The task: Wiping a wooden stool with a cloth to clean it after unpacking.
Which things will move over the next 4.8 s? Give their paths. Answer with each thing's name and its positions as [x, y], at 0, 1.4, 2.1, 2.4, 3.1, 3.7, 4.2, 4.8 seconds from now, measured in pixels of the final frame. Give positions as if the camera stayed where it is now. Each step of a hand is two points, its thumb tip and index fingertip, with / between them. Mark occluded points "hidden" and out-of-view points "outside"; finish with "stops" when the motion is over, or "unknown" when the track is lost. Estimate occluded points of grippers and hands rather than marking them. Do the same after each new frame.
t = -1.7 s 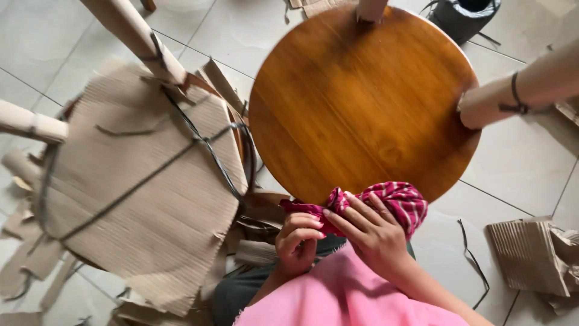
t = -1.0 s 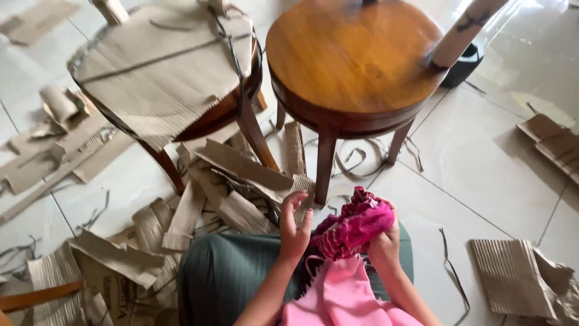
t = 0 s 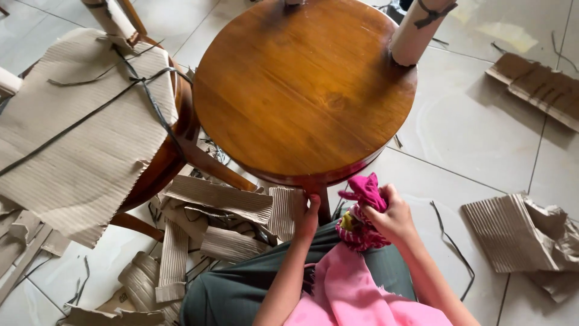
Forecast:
wooden chair with bare round seat: [305, 86] [318, 107] [318, 107] [318, 107] [309, 99] [314, 93] [311, 101] [312, 99]
magenta patterned cloth: [362, 216] [389, 226] [387, 244] [383, 228] [384, 224] [394, 216] [393, 198] [396, 166]
left hand: [313, 193]/[310, 183] [369, 240]/[349, 218] [381, 238]/[378, 235] [341, 221]/[343, 218] [326, 196]/[320, 177] [320, 197]/[316, 187] [315, 203]/[303, 196] [319, 198]/[309, 191]
right hand: [364, 207]/[373, 198] [394, 220]/[404, 201] [386, 268]/[382, 251] [400, 206]/[396, 188] [343, 209]/[339, 196] [354, 200]/[349, 190] [395, 164]/[389, 141] [401, 133]/[395, 112]

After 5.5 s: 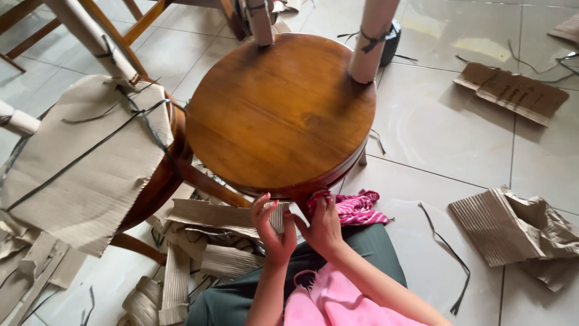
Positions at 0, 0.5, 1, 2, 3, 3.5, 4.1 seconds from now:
wooden chair with bare round seat: [280, 112] [290, 111] [297, 96] [338, 108] stops
magenta patterned cloth: [353, 208] [356, 205] [359, 197] [389, 202] [389, 233] [347, 232] [369, 234]
left hand: [287, 212]/[278, 202] [264, 216]/[248, 202] [229, 169]/[239, 151] [318, 197]/[331, 186] [270, 193]/[281, 195] [275, 196]/[261, 174] [282, 195]/[262, 172]
right hand: [296, 214]/[316, 199] [312, 198]/[335, 186] [324, 185]/[340, 174] [396, 173]/[424, 146] [374, 200]/[385, 188] [267, 195]/[276, 182] [379, 206]/[374, 193]

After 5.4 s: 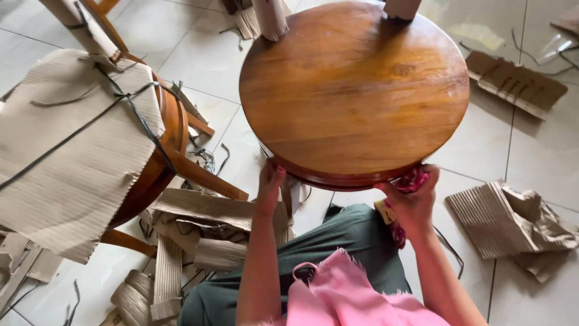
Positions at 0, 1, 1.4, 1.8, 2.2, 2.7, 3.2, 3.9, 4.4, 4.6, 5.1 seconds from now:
wooden chair with bare round seat: [354, 89] [353, 70] [354, 52] [364, 49] [395, 75] [399, 79] [400, 78] [398, 83] [394, 100] stops
magenta patterned cloth: [400, 201] [396, 168] [377, 181] [392, 174] [434, 181] [424, 194] [375, 180] [385, 192] [410, 218] [403, 222] [388, 232]
left hand: [281, 166]/[286, 154] [348, 158]/[328, 146] [358, 139]/[339, 131] [385, 136]/[359, 125] [425, 169]/[422, 160] [370, 182]/[372, 172] [283, 87]/[297, 83] [296, 93]/[289, 81] [300, 134]/[281, 121] [301, 140]/[281, 127] [304, 142]/[280, 124]
right hand: [375, 186]/[415, 176] [366, 163]/[406, 146] [379, 136]/[410, 121] [404, 126]/[433, 108] [447, 148]/[465, 129] [411, 187]/[434, 175] [376, 183]/[370, 179] [388, 193]/[386, 189] [413, 203]/[421, 209] [394, 206]/[403, 202] [318, 196]/[322, 192]

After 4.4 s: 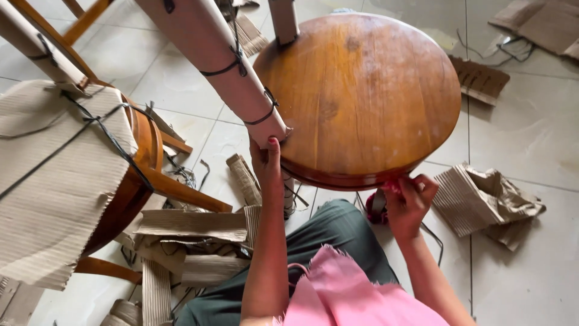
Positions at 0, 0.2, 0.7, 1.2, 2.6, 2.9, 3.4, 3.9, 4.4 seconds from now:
magenta patterned cloth: [384, 201] [378, 206] [365, 218] [369, 217] [365, 218] [387, 219] [392, 215] [405, 238] [383, 221]
left hand: [270, 134]/[252, 124] [272, 139]/[253, 130] [276, 140]/[252, 127] [276, 140]/[251, 127] [274, 141]/[250, 128] [274, 141]/[252, 129] [273, 142]/[251, 130] [270, 161]/[247, 148] [282, 157]/[283, 149]
right hand: [385, 187]/[392, 191] [369, 193]/[376, 188] [296, 193]/[301, 189] [302, 197]/[295, 176] [289, 190]/[286, 175] [337, 209]/[331, 183] [396, 198]/[402, 178] [395, 209]/[396, 209] [370, 174]/[370, 194]

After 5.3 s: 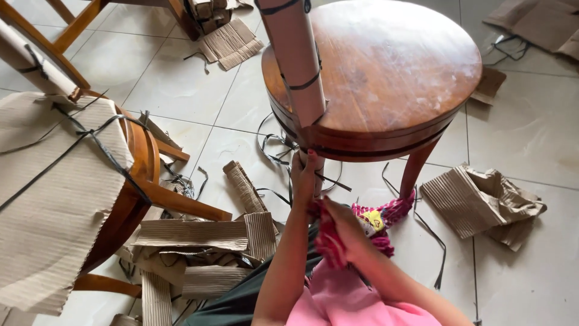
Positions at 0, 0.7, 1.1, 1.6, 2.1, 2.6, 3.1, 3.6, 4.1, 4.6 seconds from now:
wooden chair with bare round seat: [371, 69] [377, 78] [379, 59] [388, 63] [418, 85] [431, 86] [426, 90] [419, 95] [392, 98] [372, 104]
magenta patterned cloth: [357, 228] [381, 225] [396, 246] [366, 186] [416, 204] [445, 193] [402, 200] [411, 203] [416, 216] [433, 210]
left hand: [312, 148]/[309, 149] [324, 163]/[317, 158] [328, 146]/[325, 146] [349, 150]/[339, 154] [410, 172]/[390, 177] [360, 165]/[348, 156] [329, 68]/[301, 54] [328, 56]/[317, 52] [309, 83]/[291, 76] [301, 123]/[268, 112]
right hand: [327, 197]/[320, 209] [380, 219]/[397, 207] [391, 245]/[392, 247] [373, 154]/[377, 161] [440, 159]/[434, 168] [427, 174]/[463, 159] [409, 146]/[442, 157] [410, 150]/[441, 162] [419, 157]/[449, 165] [436, 149]/[459, 147]

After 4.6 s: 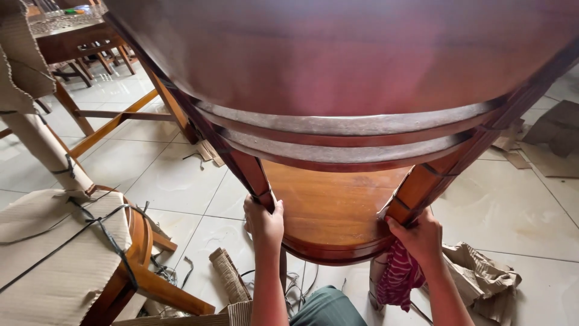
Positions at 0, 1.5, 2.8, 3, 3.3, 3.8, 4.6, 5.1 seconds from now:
wooden chair with bare round seat: [335, 186] [321, 186] stops
magenta patterned cloth: [400, 273] [350, 301] [371, 293] [370, 293] [362, 294] [373, 294] [338, 303] [339, 280]
left hand: [280, 203]/[253, 195] [273, 223]/[244, 206] [273, 223]/[245, 207] [274, 223]/[245, 207] [275, 222]/[245, 206] [273, 223]/[245, 207] [269, 225]/[241, 207] [270, 237]/[246, 219]
right hand: [389, 218]/[408, 216] [284, 269]/[289, 268] [381, 260]/[378, 237] [380, 260]/[378, 236] [361, 274]/[361, 246] [385, 258]/[378, 237] [269, 273]/[274, 262] [340, 275]/[337, 256]

